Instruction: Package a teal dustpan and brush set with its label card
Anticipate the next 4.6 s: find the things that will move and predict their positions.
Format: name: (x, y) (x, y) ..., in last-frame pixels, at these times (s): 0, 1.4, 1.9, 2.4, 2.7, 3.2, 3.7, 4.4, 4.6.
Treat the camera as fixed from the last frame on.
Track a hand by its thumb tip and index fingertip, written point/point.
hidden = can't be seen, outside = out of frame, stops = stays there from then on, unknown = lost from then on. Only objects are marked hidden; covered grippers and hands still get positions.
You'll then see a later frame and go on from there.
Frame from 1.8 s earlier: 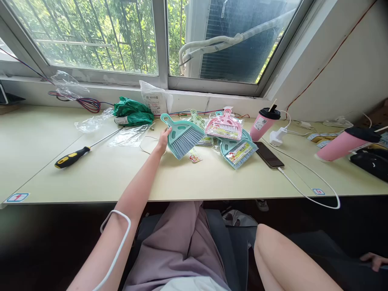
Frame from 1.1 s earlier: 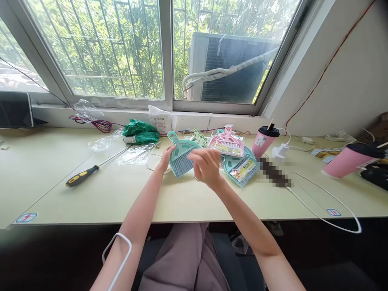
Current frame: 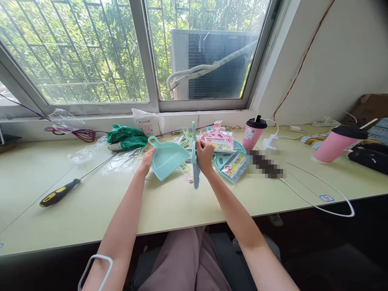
teal dustpan: (167, 158) (160, 161) (174, 160) (179, 159) (180, 159) (179, 160) (175, 152) (155, 147) (158, 148)
teal hand brush: (195, 156) (188, 162) (179, 160) (179, 160) (180, 161) (179, 161) (175, 155) (157, 149) (160, 150)
colorful label card: (187, 172) hidden hidden hidden hidden hidden hidden (170, 178) (175, 177)
left hand: (160, 146)/(162, 153) (156, 148)/(158, 150) (175, 150)/(178, 148) (177, 151)/(174, 157) (178, 151)/(170, 159) (178, 153)/(171, 159) (169, 146)/(167, 152) (152, 151)/(150, 149) (156, 152)/(151, 148)
right hand: (197, 140)/(193, 152) (191, 151)/(190, 150) (185, 151)/(184, 151) (185, 148)/(184, 154) (185, 148)/(186, 156) (184, 150)/(185, 157) (192, 143)/(185, 146) (174, 179)/(172, 177) (179, 180)/(175, 172)

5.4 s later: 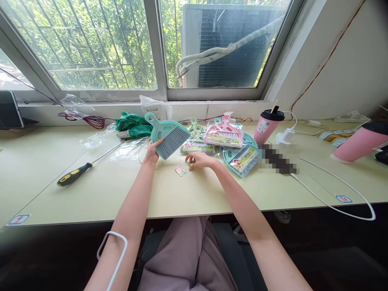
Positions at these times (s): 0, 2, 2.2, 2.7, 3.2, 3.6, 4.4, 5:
teal dustpan: (166, 135) (174, 139) (179, 139) (186, 144) (186, 144) (185, 144) (180, 137) (184, 138)
teal hand brush: (169, 137) (175, 143) (179, 143) (186, 143) (186, 143) (185, 144) (180, 136) (184, 138)
colorful label card: (185, 167) (188, 155) (190, 153) (190, 149) (185, 155) (186, 153) (184, 142) (187, 144)
left hand: (164, 139)/(161, 135) (175, 143)/(172, 139) (178, 142)/(175, 137) (184, 146)/(182, 141) (182, 140)/(184, 143) (183, 148)/(185, 142) (176, 144)/(175, 139) (180, 147)/(179, 140)
right hand: (190, 170)/(185, 162) (192, 158)/(191, 152) (192, 156)/(193, 153) (192, 144)/(189, 146) (186, 149)/(187, 149) (189, 146)/(189, 148) (200, 139)/(210, 135) (199, 140)/(201, 140)

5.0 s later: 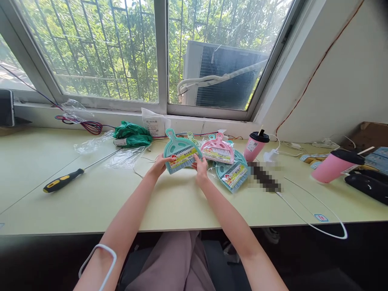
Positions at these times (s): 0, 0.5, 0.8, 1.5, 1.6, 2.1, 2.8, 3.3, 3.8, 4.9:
teal dustpan: (181, 151) (180, 152) (180, 152) (180, 152) (180, 152) (180, 152) (185, 148) (187, 149) (195, 146) (179, 156)
teal hand brush: (181, 151) (181, 152) (181, 152) (181, 152) (181, 152) (181, 152) (186, 148) (188, 149) (195, 145) (180, 156)
colorful label card: (183, 158) (184, 157) (184, 157) (184, 156) (184, 156) (184, 156) (189, 155) (191, 154) (198, 151) (185, 158)
clear plastic packaging bag: (125, 158) (125, 158) (125, 158) (125, 158) (125, 158) (125, 158) (125, 158) (134, 157) (159, 151) (154, 151)
left hand: (177, 159)/(176, 153) (177, 160)/(177, 152) (178, 159)/(177, 150) (177, 160)/(176, 149) (178, 159)/(176, 149) (178, 160)/(176, 150) (153, 149)/(153, 141) (151, 154)/(157, 155) (173, 160)/(176, 162) (154, 160)/(160, 145)
right hand: (194, 154)/(197, 154) (187, 157)/(189, 157) (187, 157)/(189, 157) (187, 157)/(189, 157) (187, 157)/(190, 157) (187, 157)/(189, 157) (190, 155)/(193, 154) (192, 155)/(195, 154) (199, 154)/(203, 153) (187, 160)/(190, 158)

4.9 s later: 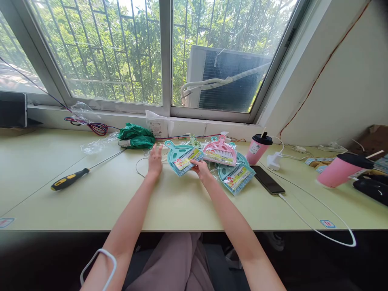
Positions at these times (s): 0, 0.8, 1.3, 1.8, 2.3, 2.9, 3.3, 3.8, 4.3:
teal dustpan: (182, 157) (174, 167) (173, 164) (176, 159) (187, 148) stops
teal hand brush: (182, 157) (175, 166) (174, 163) (177, 158) (188, 148) stops
colorful label card: (187, 159) (181, 168) (179, 165) (181, 162) (191, 155) stops
clear plastic packaging bag: (158, 152) (155, 151) (158, 148) (166, 139) (179, 127) (180, 132) (180, 133) (187, 134) (187, 137)
left hand: (158, 160)/(163, 146) (146, 152)/(147, 152) (149, 146)/(150, 147) (156, 146)/(158, 144) (169, 147)/(156, 136) (179, 158)/(176, 141) (177, 160)/(177, 144) (182, 158)/(184, 150) (185, 160)/(186, 154)
right hand: (190, 160)/(192, 158) (184, 167)/(185, 165) (182, 165)/(184, 163) (184, 162)/(186, 161) (192, 157)/(194, 154) (194, 155)/(196, 151) (193, 155)/(194, 152) (195, 154)/(197, 151) (202, 154)/(200, 152)

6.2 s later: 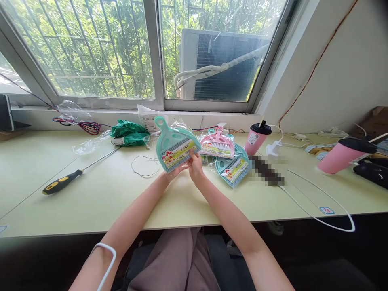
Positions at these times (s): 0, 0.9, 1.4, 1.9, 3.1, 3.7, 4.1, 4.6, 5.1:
teal dustpan: (176, 146) (203, 137) (181, 144) (186, 145) (185, 145) (162, 144) (164, 146) (169, 149) (183, 149)
teal hand brush: (176, 147) (203, 137) (181, 145) (186, 145) (186, 146) (163, 144) (165, 146) (169, 149) (183, 150)
colorful label card: (180, 154) (203, 143) (184, 151) (190, 150) (189, 151) (167, 148) (168, 149) (172, 154) (186, 156)
clear plastic packaging bag: (178, 141) (202, 139) (182, 144) (187, 144) (187, 145) (166, 145) (168, 147) (172, 151) (184, 151)
left hand: (181, 151)/(187, 149) (198, 169)/(201, 160) (156, 140)/(176, 139) (180, 151)/(183, 148) (184, 158)/(182, 150) (159, 154)/(160, 148) (159, 156)/(161, 148) (162, 159)/(166, 152) (177, 160)/(178, 153)
right hand: (189, 148)/(189, 149) (213, 146)/(212, 144) (194, 146)/(194, 144) (197, 146)/(198, 143) (197, 145)/(198, 146) (195, 150)/(193, 140) (187, 151)/(188, 144) (186, 151)/(188, 152) (196, 145)/(196, 146)

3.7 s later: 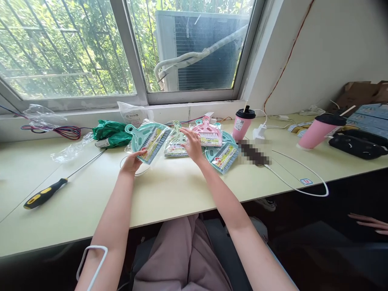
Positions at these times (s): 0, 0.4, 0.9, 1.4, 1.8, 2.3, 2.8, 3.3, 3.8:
teal dustpan: (149, 141) (150, 142) (156, 145) (170, 144) (169, 145) (180, 137) (173, 138) stops
teal hand brush: (150, 141) (152, 142) (157, 145) (170, 144) (170, 145) (180, 137) (173, 138) stops
colorful label card: (155, 144) (155, 146) (161, 149) (174, 150) (173, 151) (181, 143) (174, 145) stops
clear plastic packaging bag: (152, 141) (155, 143) (159, 146) (172, 145) (171, 146) (180, 139) (173, 139) stops
left hand: (146, 151)/(147, 145) (146, 153)/(148, 145) (151, 156)/(154, 149) (165, 155)/(167, 148) (165, 158)/(166, 152) (169, 157)/(165, 135) (163, 145)/(162, 144) (164, 146)/(161, 145) (170, 148)/(160, 144)
right hand: (182, 143)/(178, 133) (174, 145)/(174, 137) (173, 145)/(174, 145) (182, 138)/(183, 139) (181, 144)/(182, 138) (190, 140)/(192, 140) (183, 141)/(186, 141) (181, 143)/(188, 139) (177, 145)/(187, 137)

